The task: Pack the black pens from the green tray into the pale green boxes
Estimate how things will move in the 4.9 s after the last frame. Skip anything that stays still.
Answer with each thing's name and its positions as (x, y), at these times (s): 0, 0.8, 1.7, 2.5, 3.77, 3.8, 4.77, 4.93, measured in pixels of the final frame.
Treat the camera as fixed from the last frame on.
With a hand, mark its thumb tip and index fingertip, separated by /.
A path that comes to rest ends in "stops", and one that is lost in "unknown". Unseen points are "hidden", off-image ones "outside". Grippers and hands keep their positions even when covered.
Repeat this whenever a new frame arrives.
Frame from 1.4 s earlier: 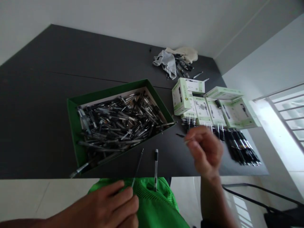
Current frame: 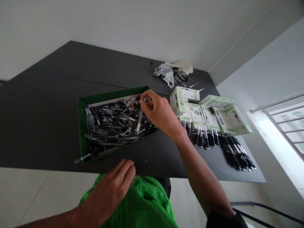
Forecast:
pen barrel with black grip: hidden hidden (124, 136) (153, 152) hidden hidden hidden hidden
left hand: (127, 173)/(135, 170) (105, 135)/(104, 138) (124, 133)/(135, 139) (153, 149)/(163, 149) (157, 154)/(164, 146) (157, 154)/(164, 146) (158, 153)/(165, 149) (161, 153)/(166, 151)
right hand: (143, 102)/(143, 103) (161, 126)/(156, 126) (158, 137)/(147, 130) (149, 154)/(152, 156) (179, 126)/(180, 128) (180, 126)/(180, 128) (183, 133)/(179, 129) (183, 140)/(177, 133)

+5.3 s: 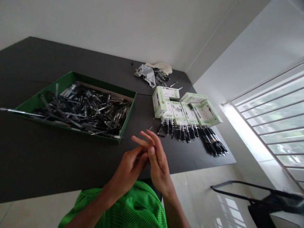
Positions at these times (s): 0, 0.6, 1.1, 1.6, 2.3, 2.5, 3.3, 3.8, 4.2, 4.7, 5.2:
black capped pen: (193, 111) (193, 111) (194, 109) (162, 157) (150, 156) (149, 157) (146, 155) (157, 156) (210, 138) (205, 135) (207, 136)
left hand: (150, 152)/(153, 155) (144, 156)/(141, 171) (139, 154)/(137, 170) (159, 149)/(159, 158) (145, 145)/(149, 156) (145, 146)/(150, 155) (140, 150)/(146, 158) (145, 146)/(151, 157) (153, 152)/(155, 163) (152, 152)/(154, 163) (155, 154)/(159, 162)
right hand: (149, 148)/(145, 133) (201, 109)/(201, 108) (197, 112)/(197, 112) (161, 160)/(161, 160) (171, 147)/(167, 124) (162, 146)/(160, 123) (141, 161)/(140, 140) (157, 160)/(157, 157) (205, 129)/(207, 130) (198, 127)/(199, 127) (204, 125)/(203, 126)

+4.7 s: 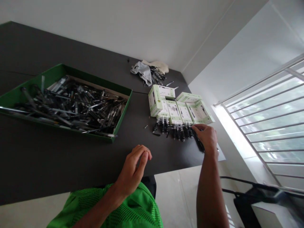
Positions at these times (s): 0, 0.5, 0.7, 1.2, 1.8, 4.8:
left hand: (148, 150)/(150, 162) (150, 153)/(154, 161) (155, 156)/(160, 158) (145, 165)/(147, 175) (106, 174)/(110, 179) (30, 161)/(44, 165)
right hand: (193, 126)/(194, 126) (198, 125)/(197, 125) (203, 129)/(202, 128) (148, 163)/(145, 165) (106, 174)/(101, 171) (86, 105)/(90, 111)

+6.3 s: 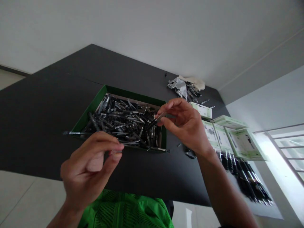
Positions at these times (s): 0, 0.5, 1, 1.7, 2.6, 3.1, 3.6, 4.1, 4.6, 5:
clear pen with black grip: (156, 120) (182, 163) (195, 183) (212, 181) (196, 206) (174, 192) (152, 182) (153, 176) stops
left hand: (120, 150)/(124, 148) (187, 158)/(188, 153) (207, 181)/(212, 179) (188, 190)/(185, 194) (182, 192)/(171, 200) (174, 198)/(183, 183) (156, 189)/(158, 192) (154, 182)/(158, 185) (155, 179)/(159, 183) (154, 181)/(154, 188)
right hand: (159, 119)/(164, 110) (183, 163)/(184, 136) (195, 177)/(193, 149) (218, 177)/(214, 171) (200, 209)/(198, 202) (176, 194)/(172, 189) (184, 189)/(176, 199) (198, 151)/(207, 169) (193, 149)/(191, 160) (194, 148)/(190, 157)

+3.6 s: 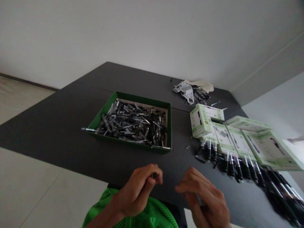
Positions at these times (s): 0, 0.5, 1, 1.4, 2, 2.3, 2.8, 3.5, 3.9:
clear pen with black grip: (155, 175) (156, 173) (158, 173) (156, 172) (156, 175) (157, 175) (159, 176) (157, 169) (159, 172)
left hand: (157, 180)/(161, 189) (156, 176)/(163, 184) (158, 175)/(164, 182) (156, 175)/(158, 185) (157, 178)/(157, 187) (157, 178)/(158, 188) (160, 178)/(162, 187) (155, 173)/(168, 168) (161, 191)/(167, 154)
right hand: (187, 186)/(178, 193) (204, 150)/(214, 167) (200, 149)/(197, 159) (201, 148)/(196, 156) (209, 145)/(205, 154) (209, 145)/(203, 155) (207, 147)/(202, 155) (205, 146)/(201, 156) (205, 146)/(201, 155)

